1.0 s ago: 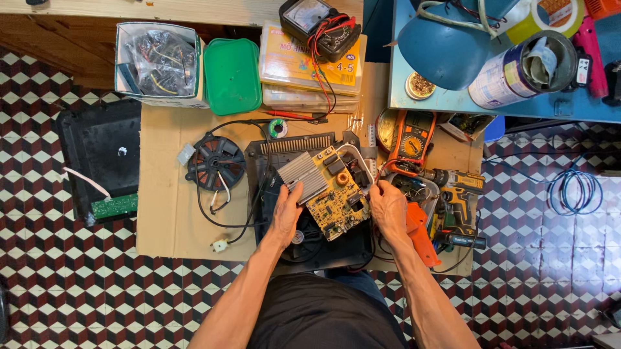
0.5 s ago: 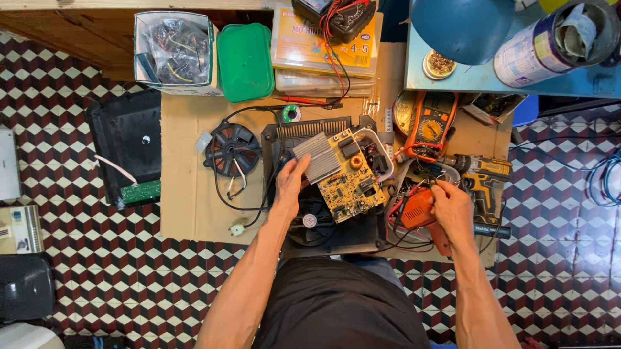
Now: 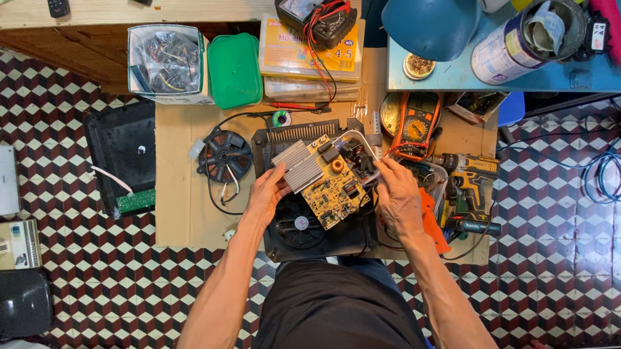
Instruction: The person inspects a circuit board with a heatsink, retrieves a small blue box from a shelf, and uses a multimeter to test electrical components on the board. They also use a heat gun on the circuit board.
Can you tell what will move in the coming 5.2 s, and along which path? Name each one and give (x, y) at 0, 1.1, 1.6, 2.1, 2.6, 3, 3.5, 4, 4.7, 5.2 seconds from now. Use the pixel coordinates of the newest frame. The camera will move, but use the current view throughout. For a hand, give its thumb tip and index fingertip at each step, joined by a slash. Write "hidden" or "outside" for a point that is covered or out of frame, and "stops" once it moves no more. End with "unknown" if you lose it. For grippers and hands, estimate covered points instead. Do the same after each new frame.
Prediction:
yellow circuit board with heatsink: (323, 180) (321, 185) (328, 175) (345, 169) (345, 173) (342, 174) stops
left hand: (280, 165)/(288, 166) (269, 171)/(278, 172) (283, 166)/(289, 165) (299, 178)/(308, 176) (314, 186)/(310, 179) (329, 179)/(327, 173) (327, 180)/(327, 177) (326, 179)/(324, 178) (333, 177)/(326, 177) (325, 176)/(324, 171)
right hand: (380, 181)/(378, 162) (389, 176)/(380, 181) (397, 196)/(386, 194) (401, 174)/(396, 170) (415, 203)/(422, 192) (411, 232)/(414, 222) (415, 227)/(418, 219) (414, 227)/(417, 218) (448, 218)/(450, 212) (409, 230)/(423, 208)

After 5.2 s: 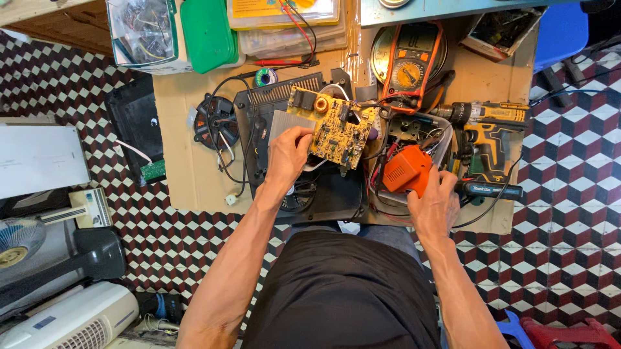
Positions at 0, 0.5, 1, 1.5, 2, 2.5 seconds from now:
orange soldering gun: (407, 169) (456, 179) (383, 162) (366, 151) (360, 148) (359, 145)
right hand: (415, 194)/(433, 168) (442, 206)/(454, 180) (362, 183)/(366, 171) (354, 178)/(357, 174) (350, 172)/(354, 172) (350, 171)/(354, 170)

